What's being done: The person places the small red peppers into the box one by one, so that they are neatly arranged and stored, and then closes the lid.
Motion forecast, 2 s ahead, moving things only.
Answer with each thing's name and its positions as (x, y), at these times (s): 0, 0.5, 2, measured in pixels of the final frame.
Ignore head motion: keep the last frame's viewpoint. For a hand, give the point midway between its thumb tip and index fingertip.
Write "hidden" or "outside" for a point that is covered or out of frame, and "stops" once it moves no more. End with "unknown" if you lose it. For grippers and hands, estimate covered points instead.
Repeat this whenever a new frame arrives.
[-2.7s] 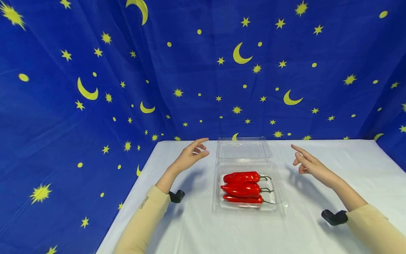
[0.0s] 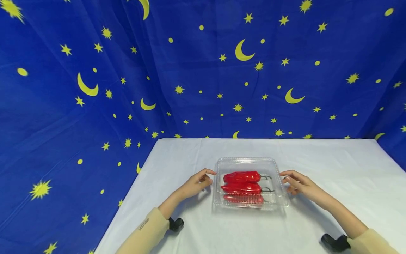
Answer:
left hand: (212, 178) (213, 188) (214, 190)
right hand: (282, 176) (285, 191) (281, 196)

